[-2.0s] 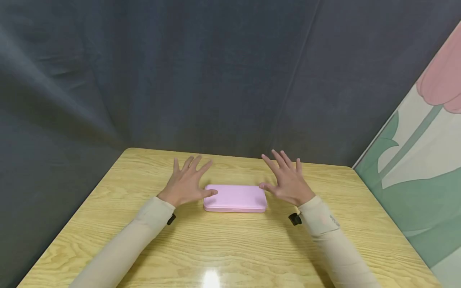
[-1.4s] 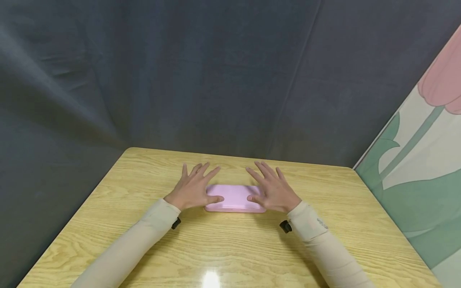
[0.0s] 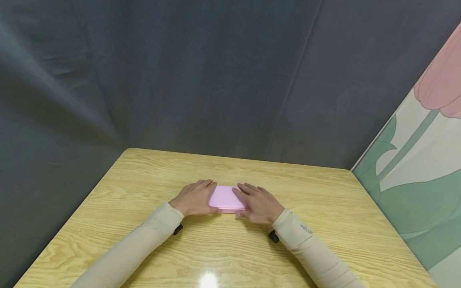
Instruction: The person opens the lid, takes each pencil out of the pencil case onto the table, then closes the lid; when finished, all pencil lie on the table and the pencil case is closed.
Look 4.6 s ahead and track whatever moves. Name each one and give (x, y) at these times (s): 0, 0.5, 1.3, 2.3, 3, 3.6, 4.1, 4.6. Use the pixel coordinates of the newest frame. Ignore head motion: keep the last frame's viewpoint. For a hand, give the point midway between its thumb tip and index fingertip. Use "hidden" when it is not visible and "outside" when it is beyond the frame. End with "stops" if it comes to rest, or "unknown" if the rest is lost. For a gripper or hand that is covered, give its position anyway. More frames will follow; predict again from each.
pink pencil case lid: (231, 197) (229, 197) (230, 195) (231, 193) (238, 186) (240, 174) stops
right hand: (240, 202) (240, 201) (242, 199) (245, 200) (266, 189) (272, 173) (271, 175) (270, 176)

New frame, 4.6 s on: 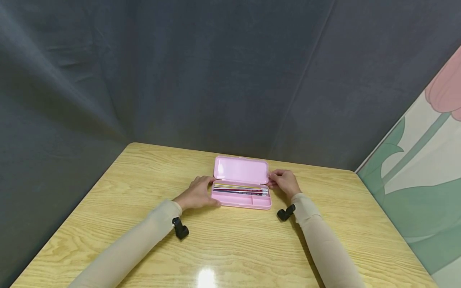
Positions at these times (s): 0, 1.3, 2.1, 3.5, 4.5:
red pencil: (241, 191) (241, 191) (239, 190) (245, 177) (267, 169)
right hand: (274, 176) (250, 185) (250, 190) (252, 181) (272, 169)

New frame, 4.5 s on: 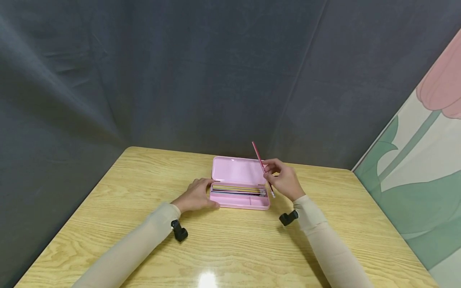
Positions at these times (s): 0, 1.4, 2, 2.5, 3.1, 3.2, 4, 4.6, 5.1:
red pencil: (264, 170) (291, 168) (293, 174) (289, 180) (286, 189) (285, 190) (282, 193) stops
right hand: (269, 169) (296, 168) (298, 173) (294, 179) (291, 186) (291, 187) (287, 192) (287, 191) (291, 181)

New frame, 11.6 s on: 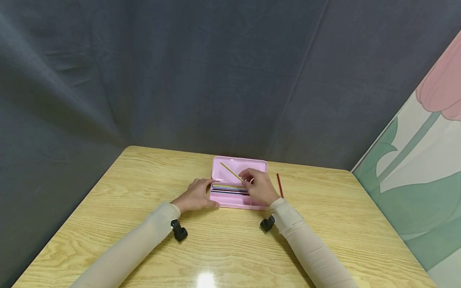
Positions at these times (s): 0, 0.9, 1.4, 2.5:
yellow pencil: (240, 178) (252, 169) (259, 168) (276, 167)
right hand: (247, 180) (258, 170) (264, 167) (281, 165)

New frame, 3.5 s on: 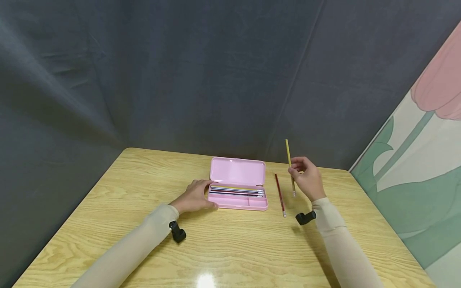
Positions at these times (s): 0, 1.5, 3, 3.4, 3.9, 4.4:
yellow pencil: (290, 168) (290, 186) (285, 194) stops
right hand: (295, 164) (295, 182) (289, 190) (289, 189) (298, 172) (288, 165)

